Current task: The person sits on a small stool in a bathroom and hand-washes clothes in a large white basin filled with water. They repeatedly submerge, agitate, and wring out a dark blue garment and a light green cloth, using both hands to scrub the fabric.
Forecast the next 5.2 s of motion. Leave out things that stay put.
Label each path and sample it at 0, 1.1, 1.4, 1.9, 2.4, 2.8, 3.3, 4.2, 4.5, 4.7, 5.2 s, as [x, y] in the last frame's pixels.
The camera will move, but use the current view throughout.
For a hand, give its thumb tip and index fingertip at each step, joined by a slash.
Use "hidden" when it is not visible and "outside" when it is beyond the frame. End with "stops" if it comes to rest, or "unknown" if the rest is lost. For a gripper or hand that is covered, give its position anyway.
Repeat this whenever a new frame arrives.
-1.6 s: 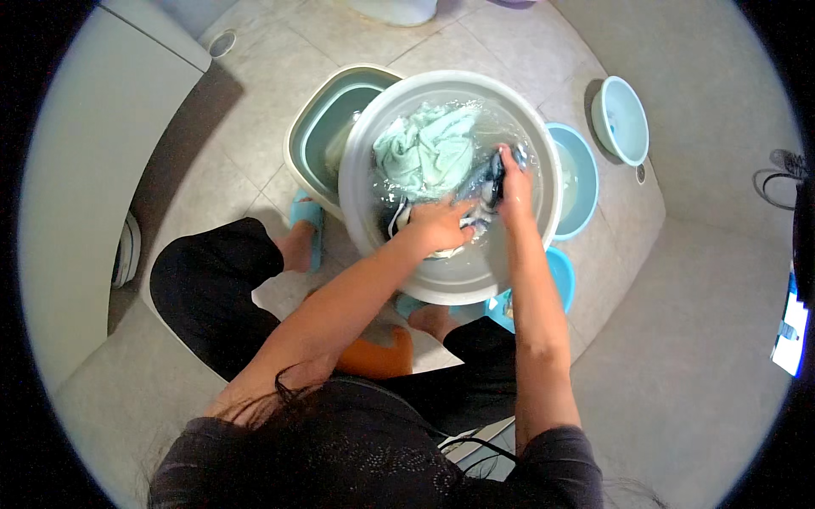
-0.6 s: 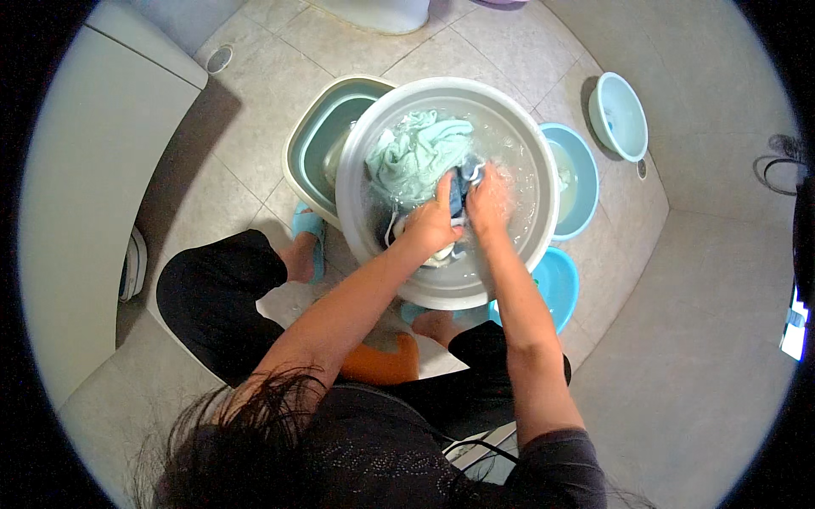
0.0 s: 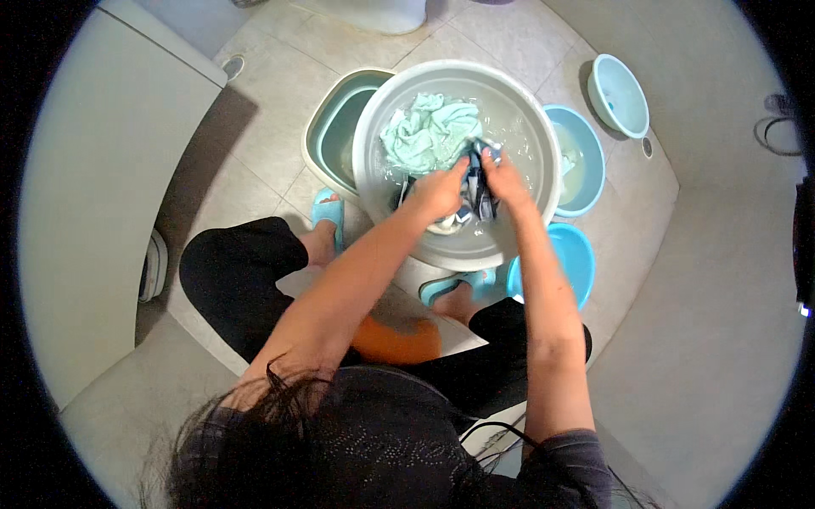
dark blue and white patterned garment: [476, 188] [479, 187] [468, 196] [467, 184] [450, 174] [464, 193] [453, 218] [447, 195] [451, 210] [436, 213] [440, 202]
left hand: [455, 197]/[462, 162] [440, 213]/[439, 194] [457, 222]/[453, 195] [507, 159]/[525, 156] [454, 132]/[481, 146] [465, 165]/[470, 143] [482, 156]/[489, 165] [449, 144]/[454, 155] [463, 158]/[478, 167] [450, 145]/[462, 152] [486, 139]/[494, 118]
right hand: [482, 148]/[499, 144] [526, 158]/[522, 154] [480, 173]/[494, 147] [522, 164]/[496, 151] [468, 162]/[480, 164] [506, 134]/[505, 132] [481, 149]/[482, 150] [499, 140]/[484, 143] [472, 150]/[479, 152] [459, 151]/[460, 155] [478, 168]/[489, 161]

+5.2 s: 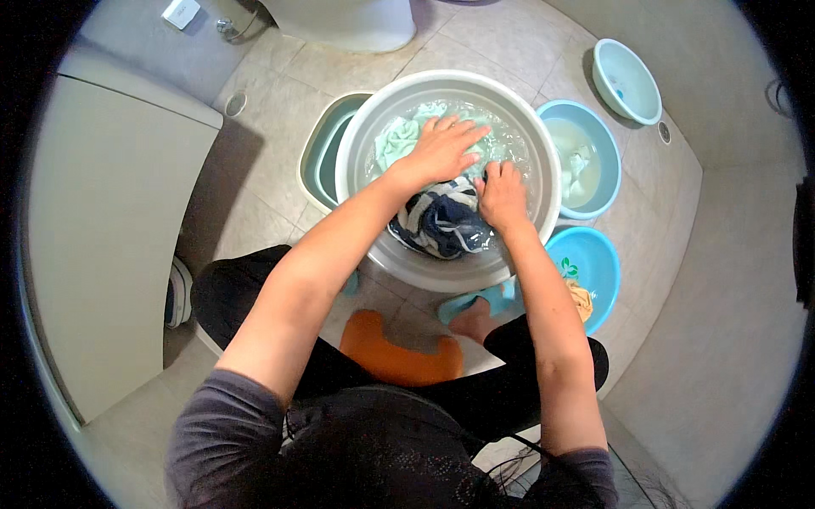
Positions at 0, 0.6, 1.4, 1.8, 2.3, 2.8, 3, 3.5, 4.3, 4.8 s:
dark blue and white patterned garment: [443, 219] [454, 214] [458, 210] [460, 212] [473, 189] [460, 188] [465, 190] [459, 184] [472, 204] [468, 214]
light green cloth: [414, 140] [416, 159] [396, 185] [401, 196] [395, 178] stops
left hand: [479, 148]/[485, 125] [395, 182]/[392, 165] [431, 219]/[452, 191] [432, 217]/[447, 195] [447, 199]/[454, 163] [459, 125]/[467, 137] [484, 125]/[490, 134] [441, 160]/[442, 156] [462, 235]/[467, 203] [461, 231]/[466, 213]
right hand: [479, 179]/[491, 171] [479, 163]/[490, 150] [451, 164]/[466, 142] [460, 167]/[466, 152] [493, 108]/[485, 114] [460, 209]/[462, 205] [504, 183]/[509, 168] [523, 153]/[527, 132] [479, 147]/[487, 139] [467, 155]/[471, 130]

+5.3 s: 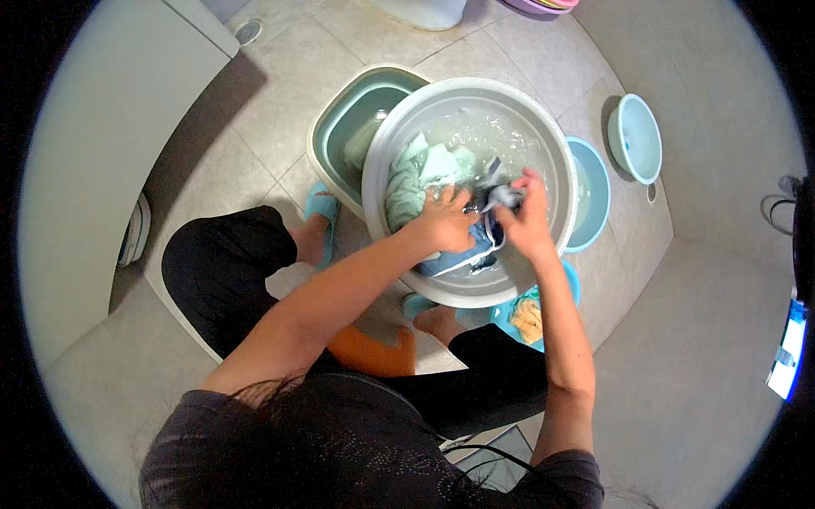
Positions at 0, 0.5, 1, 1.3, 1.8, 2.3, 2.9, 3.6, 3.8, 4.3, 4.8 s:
dark blue and white patterned garment: [481, 232] [484, 223] [477, 223] [452, 226] [493, 207] [451, 184] [459, 189] [452, 225] [467, 211] [460, 198] [448, 204]
left hand: [469, 240]/[475, 214] [467, 234]/[473, 205] [478, 214]/[486, 178] [430, 179]/[414, 173] [493, 218]/[494, 144] [448, 110]/[453, 93] [498, 157]/[500, 156] [486, 143]/[492, 148] [487, 175]/[495, 161] [476, 142]/[503, 130] [473, 178]/[487, 182]
right hand: [497, 201]/[515, 177] [525, 152]/[519, 147] [514, 151]/[521, 146] [486, 197]/[500, 177] [538, 166]/[531, 147] [540, 188]/[540, 165] [512, 168]/[517, 154] [467, 158]/[492, 159] [529, 146]/[524, 150] [547, 159]/[548, 155] [526, 171]/[525, 165]

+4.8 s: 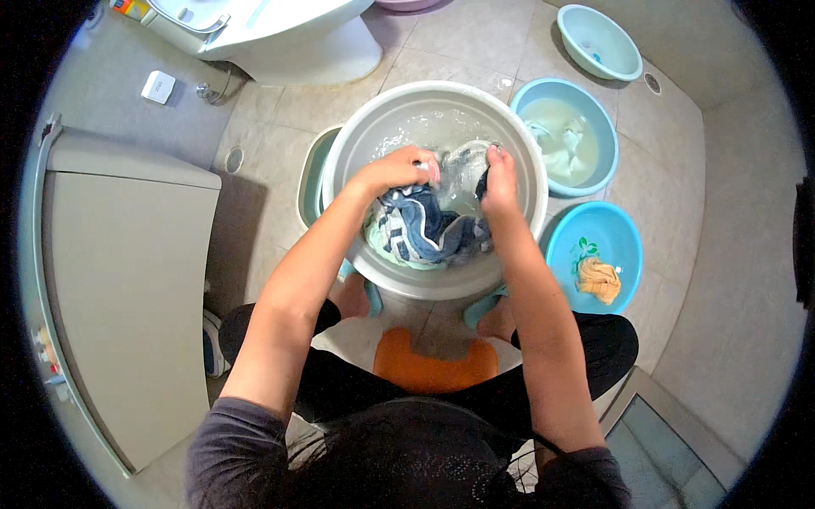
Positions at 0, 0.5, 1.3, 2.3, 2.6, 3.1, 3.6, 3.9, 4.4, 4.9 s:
dark blue and white patterned garment: [427, 214] [415, 205] [427, 207] [417, 201] [434, 213] [434, 213] [434, 212] [422, 205] [431, 199] [421, 192]
left hand: [425, 180]/[443, 175] [384, 136]/[403, 133] [416, 165]/[424, 147] [394, 140]/[416, 138] [427, 162]/[434, 152] [433, 167]/[438, 160] [421, 169]/[417, 145] [407, 141]/[400, 140] [432, 142]/[436, 150] [375, 129]/[405, 141]
right hand: [484, 143]/[487, 139] [428, 146]/[423, 143] [469, 125]/[478, 121] [443, 145]/[430, 146] [436, 134]/[446, 129] [463, 123]/[477, 120] [476, 152]/[479, 148] [500, 151]/[498, 148] [468, 161]/[480, 147] [469, 148]/[452, 154]

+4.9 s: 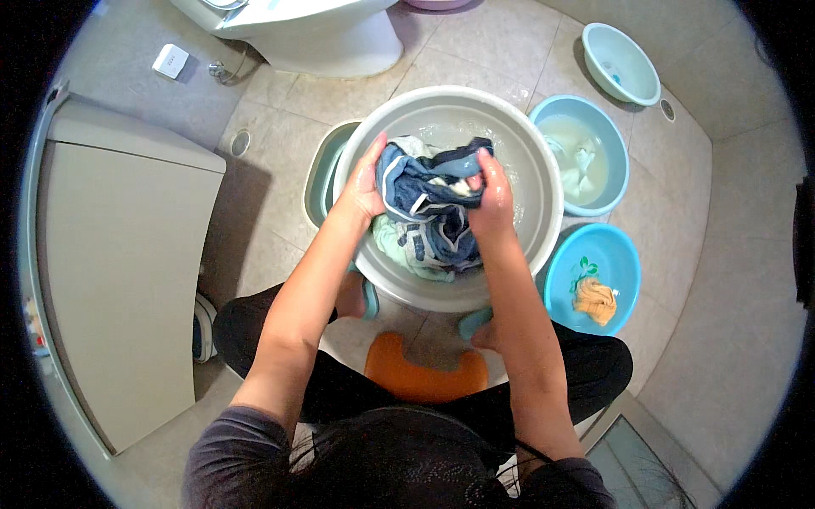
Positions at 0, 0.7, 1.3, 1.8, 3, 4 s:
dark blue and white patterned garment: [430, 197] [440, 209] [452, 196] [449, 203] [440, 195] [441, 202]
left hand: [388, 128]/[418, 142] [435, 160]/[417, 135] [409, 176]/[408, 146] [423, 158]/[421, 151] [406, 141]/[418, 144] [425, 153]/[421, 130]
right hand: [485, 157]/[467, 161] [479, 155]/[495, 150] [525, 141]/[533, 141] [493, 163]/[510, 140] [481, 140]/[462, 138] [478, 141]/[492, 132]

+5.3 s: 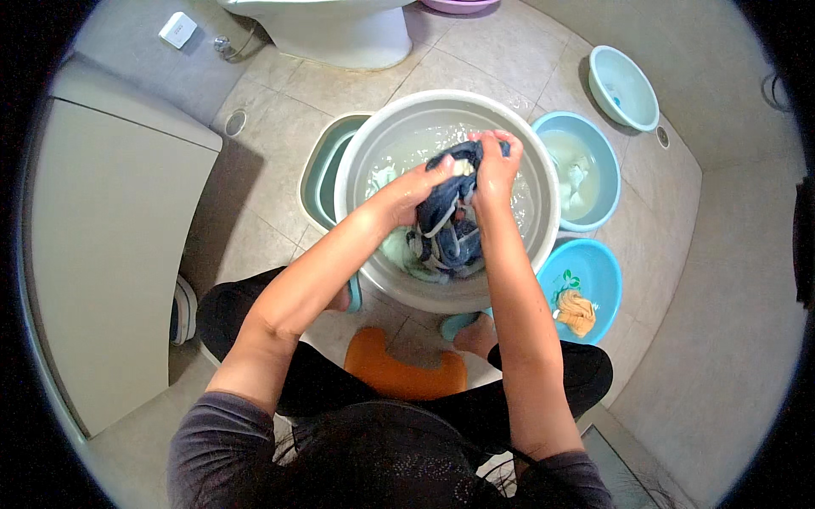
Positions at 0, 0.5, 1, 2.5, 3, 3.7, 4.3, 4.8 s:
dark blue and white patterned garment: [451, 210] [442, 242] [446, 223] [454, 204] [438, 187] [436, 194] [474, 185] [471, 192]
left hand: [448, 149]/[468, 166] [445, 149]/[467, 160] [434, 170]/[447, 156] [439, 176]/[433, 151] [423, 133]/[443, 145] [437, 138]/[461, 149] [448, 142]/[435, 128] [419, 154]/[413, 141]
right hand: [473, 138]/[477, 137] [444, 146]/[450, 144] [470, 180]/[485, 169] [474, 203]/[484, 167] [451, 200]/[471, 165] [414, 193]/[432, 173] [507, 145]/[517, 146] [492, 169]/[506, 162]

